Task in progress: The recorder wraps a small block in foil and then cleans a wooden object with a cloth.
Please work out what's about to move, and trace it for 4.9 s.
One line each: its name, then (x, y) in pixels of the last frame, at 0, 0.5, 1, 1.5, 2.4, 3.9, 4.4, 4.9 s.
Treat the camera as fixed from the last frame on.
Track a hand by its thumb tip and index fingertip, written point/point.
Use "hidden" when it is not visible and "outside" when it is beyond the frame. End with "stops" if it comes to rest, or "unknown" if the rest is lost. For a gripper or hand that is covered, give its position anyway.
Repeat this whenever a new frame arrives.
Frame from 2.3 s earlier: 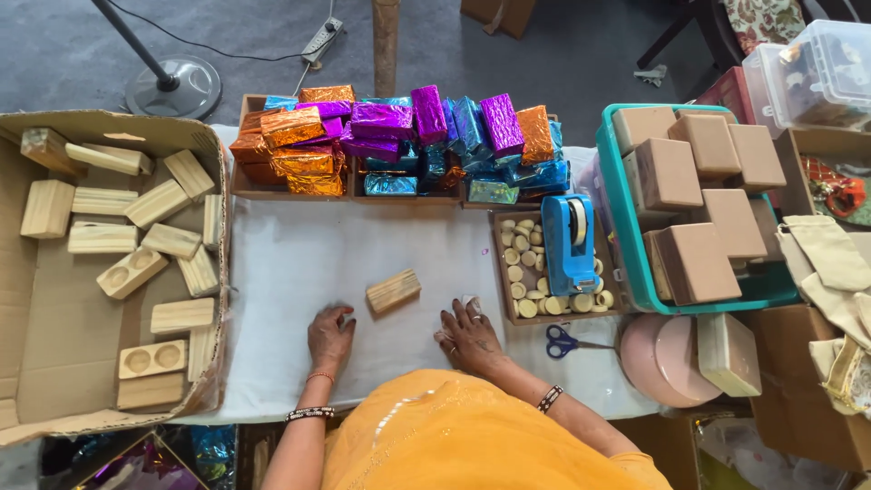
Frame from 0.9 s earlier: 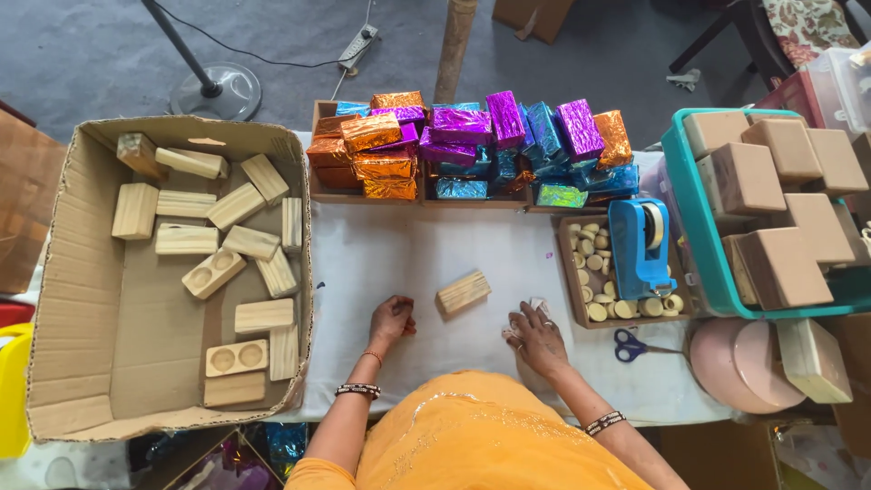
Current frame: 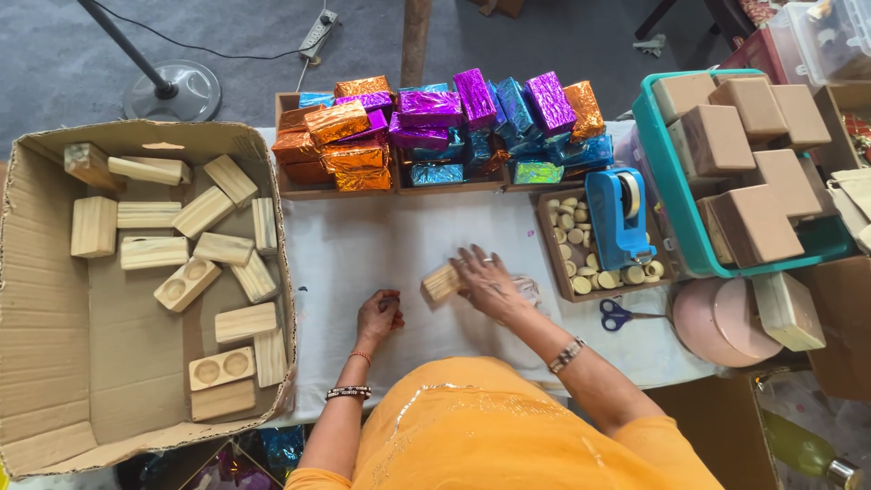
wooden block base with two round holes: (444, 286) (464, 280) (450, 295) (449, 297) (451, 276) stops
plain wooden block lid: (442, 278) (467, 273) (458, 289) (468, 288) (493, 263) stops
small round wooden cup: hidden hidden hidden hidden hidden (463, 282) (462, 305) (470, 269)
left hand: (397, 299)/(399, 295) (396, 299)/(399, 294) (431, 285)/(441, 280) (445, 282)/(455, 277) (398, 292)/(404, 290) stops
right hand: (461, 289)/(458, 255) (468, 295)/(482, 273) (454, 306)/(468, 283) (461, 303)/(469, 294) (550, 258)/(553, 257) (477, 303)/(476, 293) (468, 321)/(464, 308) (476, 275)/(482, 268)

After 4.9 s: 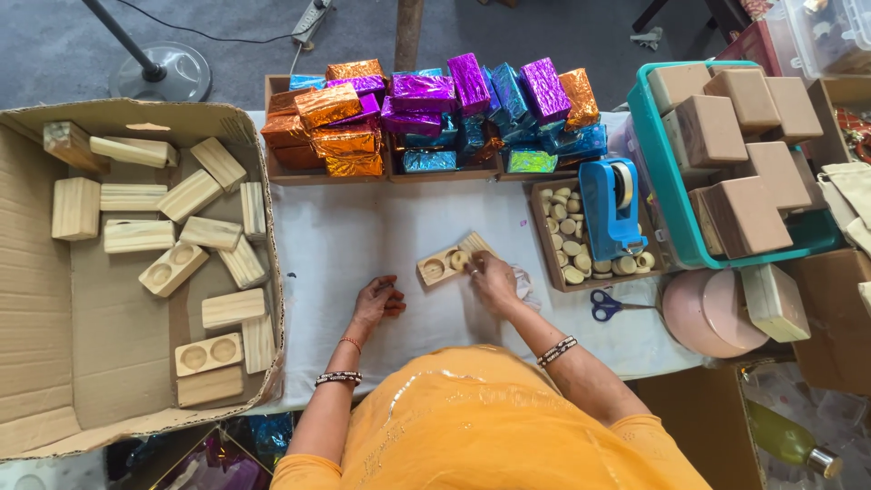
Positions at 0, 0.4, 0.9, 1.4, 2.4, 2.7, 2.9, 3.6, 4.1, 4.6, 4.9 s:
small round wooden cup: hidden hidden hidden hidden (575, 268) (577, 260) (584, 254) (558, 243) (443, 268) (429, 269) (430, 271)
right hand: (466, 265)/(472, 257) (462, 281)/(452, 254) (471, 271)/(465, 261) (481, 266)/(479, 256) (571, 276)/(571, 254) (580, 263)/(579, 251) (586, 252)/(593, 244) (564, 250)/(564, 237) (457, 274)/(450, 261) (444, 280)/(430, 260) (439, 283)/(425, 270)

